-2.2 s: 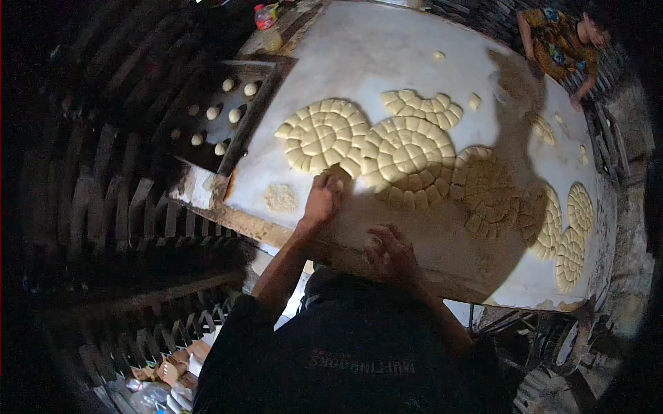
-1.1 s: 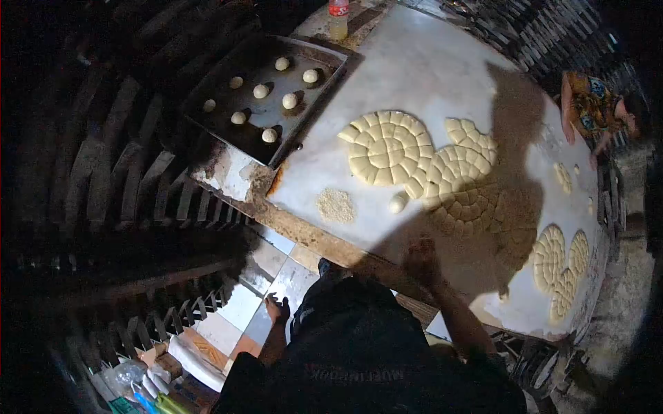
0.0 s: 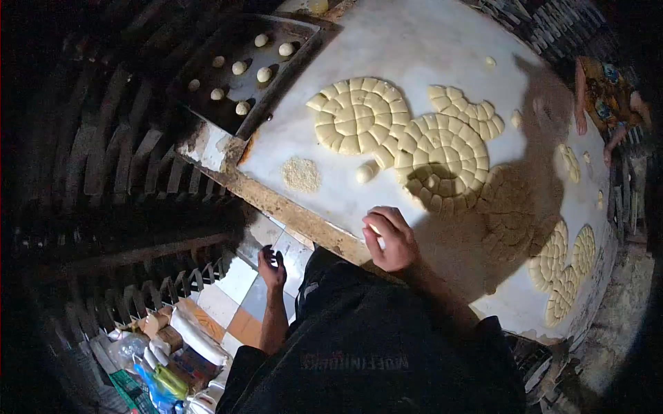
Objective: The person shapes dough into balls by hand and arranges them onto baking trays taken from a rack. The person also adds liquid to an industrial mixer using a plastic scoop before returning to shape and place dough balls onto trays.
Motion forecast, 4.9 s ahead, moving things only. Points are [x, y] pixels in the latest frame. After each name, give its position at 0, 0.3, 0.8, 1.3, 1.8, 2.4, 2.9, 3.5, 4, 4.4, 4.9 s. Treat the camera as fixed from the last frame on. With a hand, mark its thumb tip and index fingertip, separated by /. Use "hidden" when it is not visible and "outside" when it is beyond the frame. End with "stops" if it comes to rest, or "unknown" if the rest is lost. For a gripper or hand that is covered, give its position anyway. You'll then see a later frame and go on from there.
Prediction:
pale dough ball: [373, 229] [376, 215] [371, 219] [322, 178] [256, 116] [237, 31] [240, 41] stops
left hand: [278, 250]/[271, 244] [295, 234]/[287, 228] [377, 219]/[376, 212] [242, 196]/[233, 190] [193, 149]/[186, 146] [221, 125]/[201, 122] [228, 131]/[204, 131] [221, 118]/[195, 120] unknown
right hand: [369, 226]/[370, 215] [385, 229]/[389, 201] [385, 232]/[391, 205] [319, 184]/[318, 166] [242, 126]/[247, 106] [233, 35]/[235, 26] [248, 39]/[243, 32] [248, 43]/[240, 33] unknown

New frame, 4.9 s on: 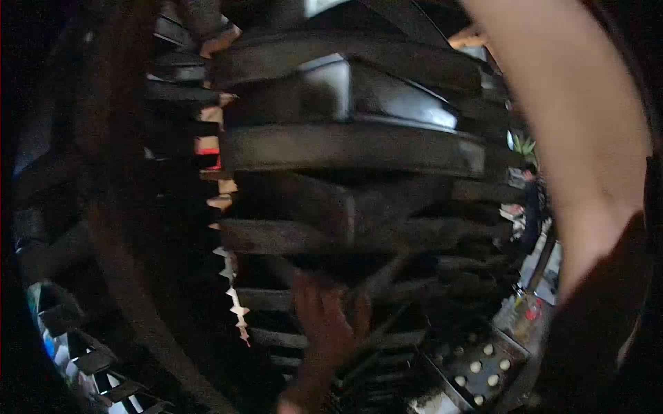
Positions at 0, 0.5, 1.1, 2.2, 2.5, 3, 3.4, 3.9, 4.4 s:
metal baking tray with round marks: hidden hidden [571, 339] [482, 363] stops
pale dough ball: hidden hidden hidden hidden hidden [504, 401] outside outside hidden

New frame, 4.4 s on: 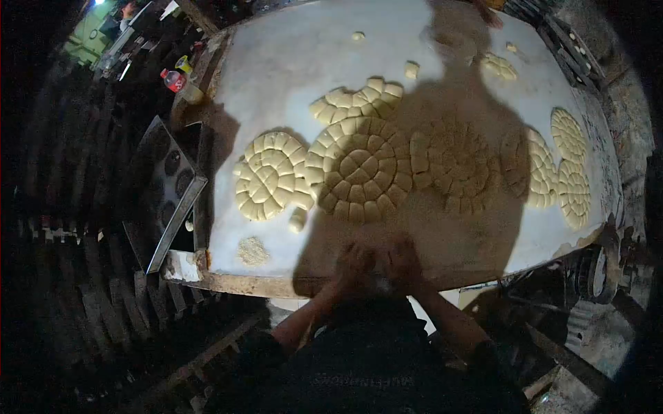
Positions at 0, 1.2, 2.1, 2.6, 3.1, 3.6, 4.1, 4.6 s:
pale dough ball: hidden hidden [341, 263] hidden hidden hidden [329, 253] [284, 267]
left hand: [368, 262]/[368, 250] [354, 251]/[355, 246] [304, 258]/[301, 241] [255, 292]/[243, 284] [250, 300]/[242, 298] [269, 298]/[261, 298] [308, 281]/[295, 273] [279, 265]/[283, 257]
right hand: [393, 255]/[399, 241] [406, 241]/[409, 229] [339, 267]/[339, 257] [334, 262]/[335, 253] [326, 257]/[323, 249] [338, 274]/[336, 268] [334, 271]/[328, 237] [292, 276]/[280, 254]

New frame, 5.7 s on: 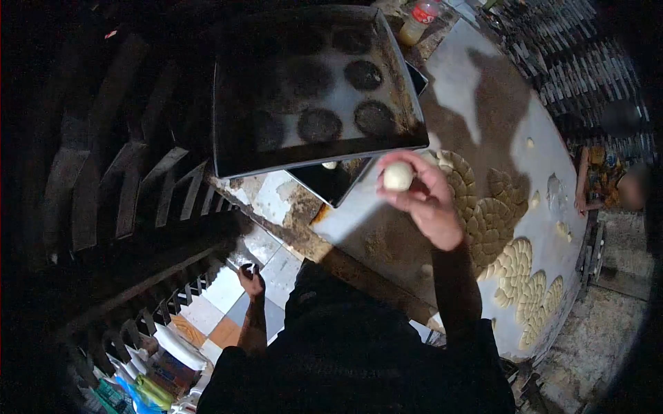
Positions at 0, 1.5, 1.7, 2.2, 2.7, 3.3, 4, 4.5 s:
pale dough ball: [398, 176] [375, 113] stops
pale dough ball: [426, 272] hidden hidden [453, 305] [434, 286] [404, 256] [374, 195] [319, 124]
left hand: [255, 263]/[249, 262] [313, 297]/[307, 299] [316, 307]/[308, 307] [353, 299]/[349, 300] [441, 288]/[449, 278] [349, 284]/[345, 273] [247, 250]/[247, 249] [238, 252]/[238, 253]
right hand: [391, 189]/[389, 154] [431, 284]/[435, 280] [437, 283]/[440, 282] [453, 305]/[453, 300] [453, 307]/[468, 293] [409, 262]/[410, 244] [368, 206]/[364, 175] [330, 132]/[327, 104]

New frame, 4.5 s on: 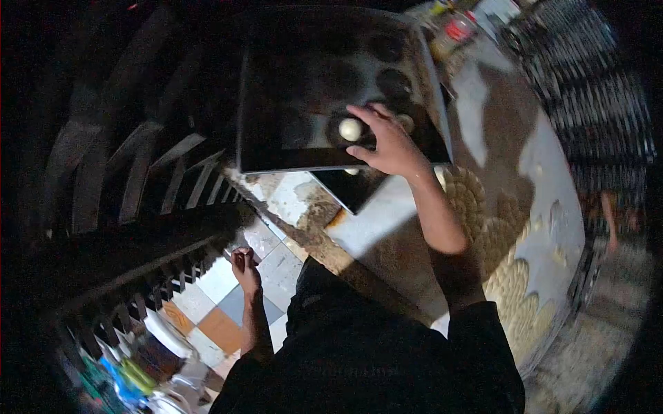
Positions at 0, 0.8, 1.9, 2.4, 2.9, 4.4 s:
left hand: [246, 248]/[246, 248] [450, 280]/[450, 275] [425, 303]/[429, 294] [456, 297]/[461, 292] [450, 288]/[453, 284] [426, 313]/[430, 304]
right hand: [362, 139]/[362, 111] [462, 281]/[469, 275] [460, 332]/[463, 326] [474, 311]/[481, 304] [477, 301]/[483, 296] [460, 330]/[466, 324]

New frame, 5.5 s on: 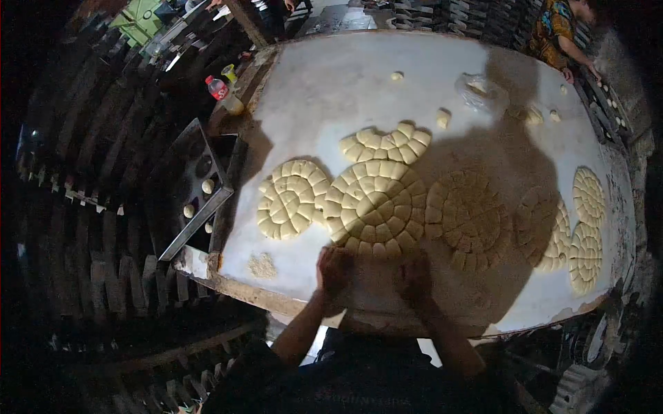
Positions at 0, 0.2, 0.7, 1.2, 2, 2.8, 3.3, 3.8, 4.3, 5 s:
pale dough ball: hidden hidden hidden [314, 285] hidden [310, 292] [275, 278] [247, 264] [195, 249] [166, 234]
left hand: [346, 265]/[346, 259] [340, 292]/[339, 284] [335, 306]/[336, 290] [289, 264]/[280, 247] [274, 347]/[268, 344] [271, 315]/[266, 313] [324, 285]/[318, 275] [226, 291]/[225, 285] [197, 298]/[198, 299] [212, 335]/[211, 337]
right hand: [402, 273]/[409, 266] [405, 296]/[411, 285] [398, 302]/[402, 294] [316, 293]/[318, 278] [325, 294]/[327, 288] [312, 294]/[307, 280] [331, 288]/[323, 261] [252, 268]/[242, 255] [192, 251]/[194, 238] [170, 238]/[160, 226]

